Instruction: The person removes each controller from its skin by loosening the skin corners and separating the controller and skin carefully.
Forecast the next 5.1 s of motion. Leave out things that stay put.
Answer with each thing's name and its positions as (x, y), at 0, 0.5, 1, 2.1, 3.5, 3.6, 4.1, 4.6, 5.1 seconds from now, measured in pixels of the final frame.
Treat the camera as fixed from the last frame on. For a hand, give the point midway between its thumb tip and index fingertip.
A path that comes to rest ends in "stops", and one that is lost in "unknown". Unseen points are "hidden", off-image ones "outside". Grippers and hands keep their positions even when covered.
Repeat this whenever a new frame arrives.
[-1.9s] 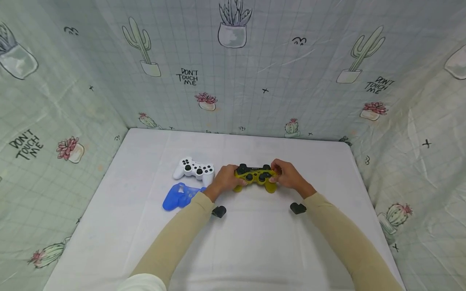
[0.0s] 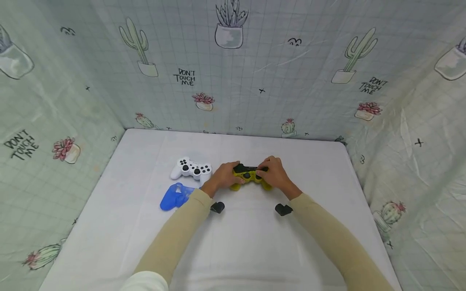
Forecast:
right hand: (256, 172) (255, 172) (254, 171) (255, 186) (248, 174) (248, 175) (248, 181) (256, 178) (267, 184)

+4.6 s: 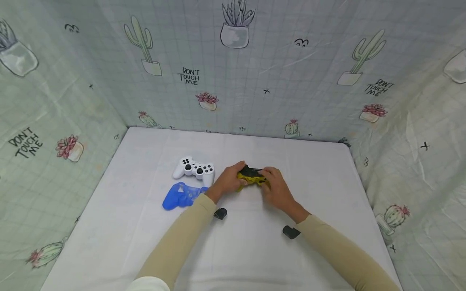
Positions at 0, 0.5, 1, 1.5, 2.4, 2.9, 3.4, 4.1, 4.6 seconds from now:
left hand: (244, 173) (243, 175) (240, 179) (241, 182) (242, 185) (240, 187) (240, 188) (238, 183) (239, 183)
right hand: (259, 179) (270, 184) (269, 184) (269, 190) (268, 189) (268, 189) (271, 193) (272, 188) (272, 187)

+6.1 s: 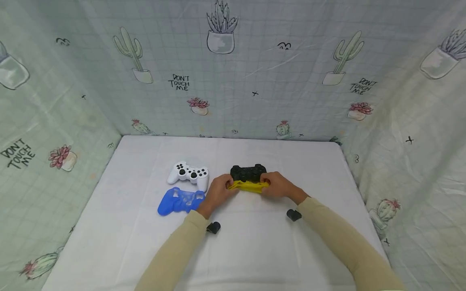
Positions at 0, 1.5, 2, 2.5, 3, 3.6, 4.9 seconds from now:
black game controller: (248, 175) (243, 166) stops
left hand: (233, 188) (230, 174) (238, 177) (237, 180) (233, 177) (238, 184) (239, 178)
right hand: (261, 189) (257, 181) (252, 187) (254, 181) (256, 181) (261, 179) (262, 179)

